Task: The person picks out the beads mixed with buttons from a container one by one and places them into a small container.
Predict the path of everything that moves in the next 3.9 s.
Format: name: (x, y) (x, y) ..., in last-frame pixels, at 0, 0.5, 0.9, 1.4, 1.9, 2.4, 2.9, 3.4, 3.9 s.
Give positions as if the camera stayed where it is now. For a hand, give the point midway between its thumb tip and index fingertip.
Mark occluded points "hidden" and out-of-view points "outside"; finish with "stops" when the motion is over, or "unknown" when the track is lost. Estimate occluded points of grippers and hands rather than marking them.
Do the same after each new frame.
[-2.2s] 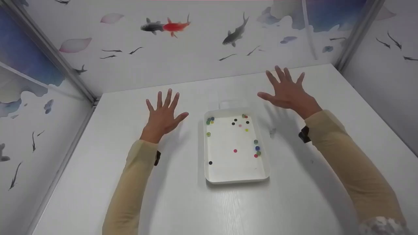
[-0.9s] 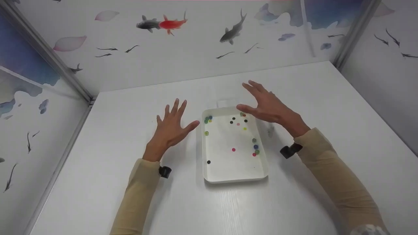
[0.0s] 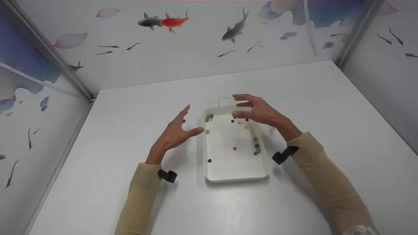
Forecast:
left hand: (200, 117) (202, 124) (204, 129) (209, 134) stops
right hand: (236, 106) (232, 110) (228, 114) (225, 115) (219, 121) (215, 125) (214, 128) (212, 131) (212, 132)

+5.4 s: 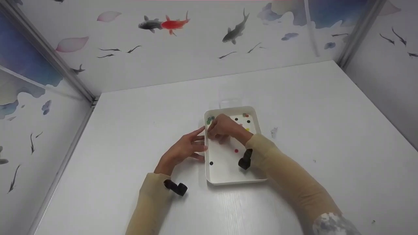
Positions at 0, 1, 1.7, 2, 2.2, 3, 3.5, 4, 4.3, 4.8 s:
yellow-green bead: hidden (214, 126) (219, 118) (221, 114) (223, 110) hidden hidden hidden hidden hidden
right hand: (212, 135) (217, 129) (222, 119) (224, 115) (226, 111) (231, 97) (231, 94) (232, 93) (234, 92) (236, 93)

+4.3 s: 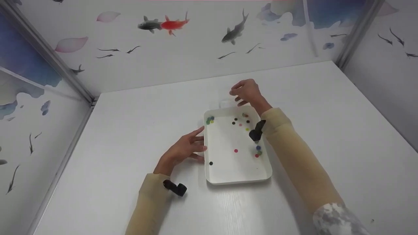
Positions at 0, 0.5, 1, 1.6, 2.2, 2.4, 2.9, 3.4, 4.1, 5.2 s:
right hand: (233, 92) (236, 94) (232, 95) (230, 98) (225, 103) (222, 106) (219, 109) (216, 114) (214, 117) (212, 122)

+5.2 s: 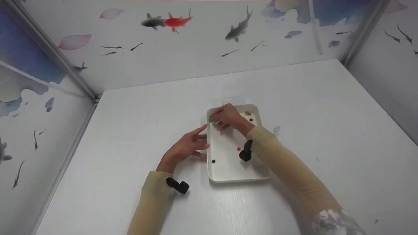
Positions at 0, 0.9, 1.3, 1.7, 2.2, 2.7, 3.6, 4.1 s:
right hand: (214, 120) (214, 121) (214, 122) (215, 123) (215, 121) (215, 121) (215, 117) (220, 112)

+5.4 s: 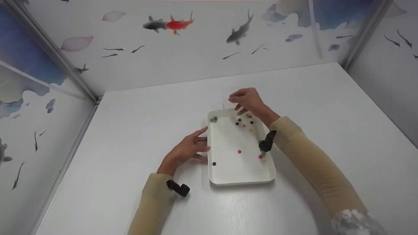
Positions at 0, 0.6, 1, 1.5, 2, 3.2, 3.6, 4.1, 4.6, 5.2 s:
right hand: (233, 99) (238, 97) (238, 96) (239, 96) (237, 98) (225, 104) (223, 108) (221, 111) (220, 114) (218, 115)

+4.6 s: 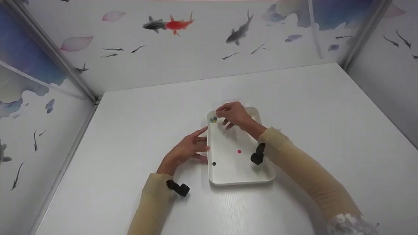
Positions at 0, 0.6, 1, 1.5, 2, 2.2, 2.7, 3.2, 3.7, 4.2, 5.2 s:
right hand: (219, 114) (218, 115) (217, 117) (216, 119) (216, 119) stops

